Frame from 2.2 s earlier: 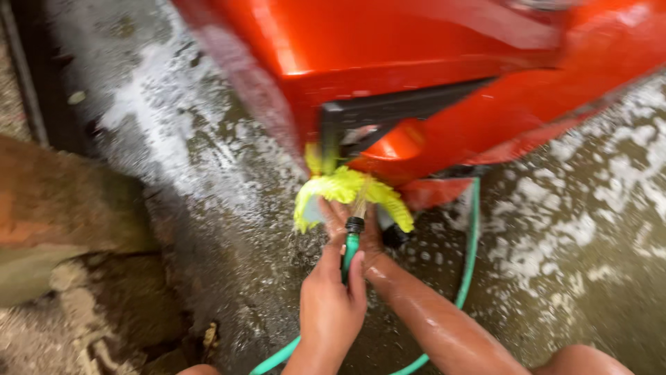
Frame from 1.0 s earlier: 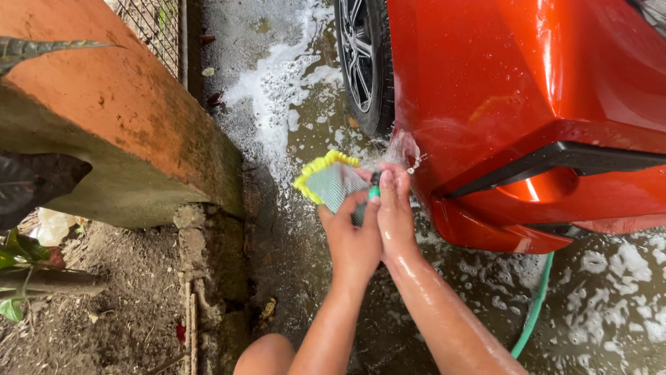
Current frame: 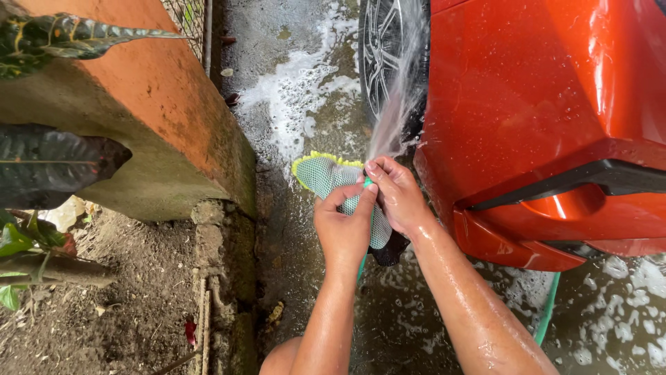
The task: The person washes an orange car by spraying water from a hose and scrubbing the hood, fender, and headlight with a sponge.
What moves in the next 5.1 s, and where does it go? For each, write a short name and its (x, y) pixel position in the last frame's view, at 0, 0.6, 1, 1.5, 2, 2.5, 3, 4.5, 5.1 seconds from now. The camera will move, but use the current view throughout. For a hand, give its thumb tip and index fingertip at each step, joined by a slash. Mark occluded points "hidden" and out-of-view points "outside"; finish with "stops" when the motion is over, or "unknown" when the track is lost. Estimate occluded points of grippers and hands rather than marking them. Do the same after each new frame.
green garden hose with black nozzle: (367, 183) (368, 189) (370, 196) (358, 202) (378, 201) (405, 207) (403, 230) (453, 250) (492, 207)
yellow and grey wash mitt: (333, 182) (327, 190) (328, 191) (319, 197) (337, 192) (366, 187) (369, 209) (404, 201) (663, 105)
left hand: (372, 189)/(363, 188) (369, 196)/(363, 195) (373, 201)/(365, 198) (362, 204)/(354, 203) (380, 208)/(371, 203) (409, 217)/(398, 209) (411, 236)/(397, 228) (443, 268)/(443, 243) (483, 227)/(495, 198)
right hand: (371, 165)/(366, 173) (369, 173)/(365, 180) (371, 177)/(367, 185) (359, 183)/(354, 191) (379, 181)/(375, 188) (411, 185)/(404, 194) (410, 211)/(403, 217) (433, 248)/(420, 219) (639, 96)/outside

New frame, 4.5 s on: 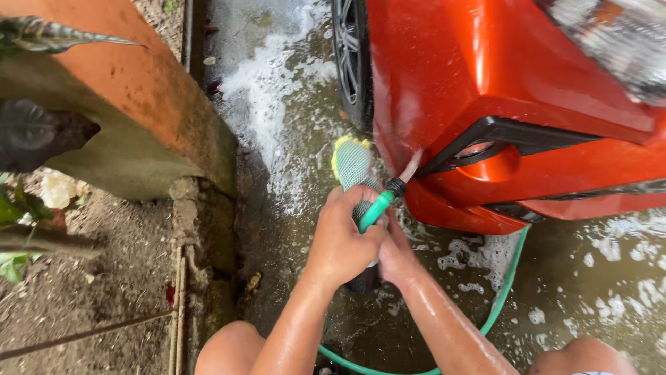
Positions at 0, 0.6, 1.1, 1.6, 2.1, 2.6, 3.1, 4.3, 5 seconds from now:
green garden hose with black nozzle: (379, 207) (380, 158) (411, 120) (339, 151) (336, 172) (363, 192) (390, 218) (444, 244) (429, 218)
yellow and grey wash mitt: (354, 172) (527, 71) (504, 93) (395, 109) (409, 111) (439, 206) (470, 237) (452, 230) (483, 193)
left hand: (370, 223)/(371, 202) (374, 176)/(383, 151) (425, 114)/(419, 104) (347, 148)/(341, 141) (343, 171)/(339, 167) (367, 191)/(363, 186) (391, 219)/(384, 214) (448, 248)/(439, 239) (436, 221)/(425, 213)
right hand: (376, 212)/(371, 189) (510, 64)/(524, 27) (435, 132)/(447, 89) (376, 119)/(375, 108) (373, 169)/(374, 152) (406, 219)/(401, 199) (444, 245)/(451, 225) (475, 231)/(469, 227) (454, 182)/(502, 182)

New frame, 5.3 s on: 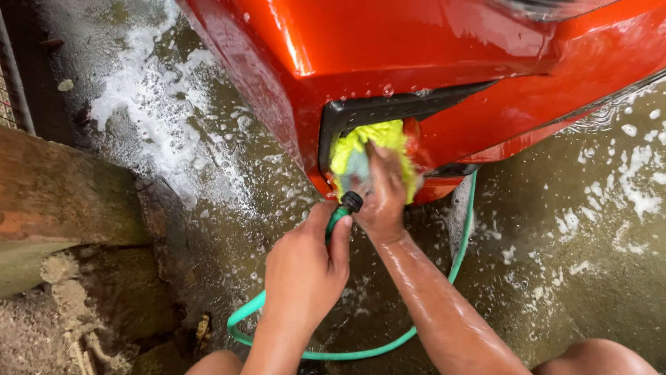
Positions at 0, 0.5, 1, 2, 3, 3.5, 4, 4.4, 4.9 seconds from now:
green garden hose with black nozzle: (340, 215) (316, 222) hidden hidden hidden hidden hidden hidden hidden
yellow and grey wash mitt: (373, 161) (399, 199) outside hidden outside outside hidden hidden hidden
left hand: (347, 220)/(336, 211) (325, 227)/(315, 208) unknown
right hand: (351, 173)/(374, 140) (417, 179)/(414, 154) (243, 9)/outside unknown

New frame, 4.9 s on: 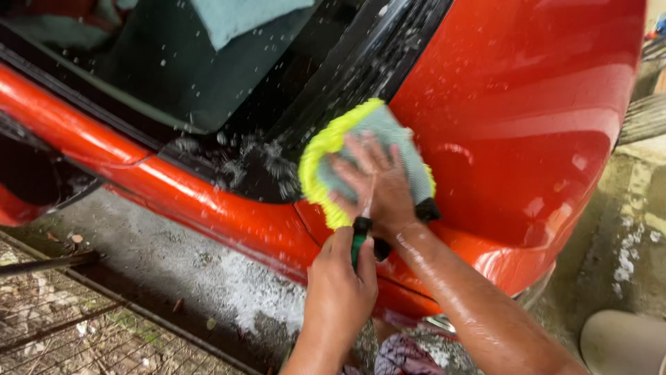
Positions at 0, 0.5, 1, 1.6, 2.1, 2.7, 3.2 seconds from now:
green garden hose with black nozzle: (359, 242) (375, 238) (363, 267) (302, 283) (323, 297) (310, 338) (260, 332)
yellow and grey wash mitt: (366, 170) (355, 169) (355, 215) (343, 215) stops
left hand: (369, 240)/(357, 234) (388, 238)/(376, 232) (373, 264)/(359, 256) (302, 286)/(282, 274) (286, 268)/(304, 266) (237, 218)/(256, 233) (215, 324)/(250, 316)
right hand: (328, 189)/(330, 149) (325, 187)/(314, 152) (324, 249)/(312, 218) (314, 283)/(302, 270) (306, 282)/(300, 271) (274, 314)/(281, 321) (220, 309)/(228, 319)

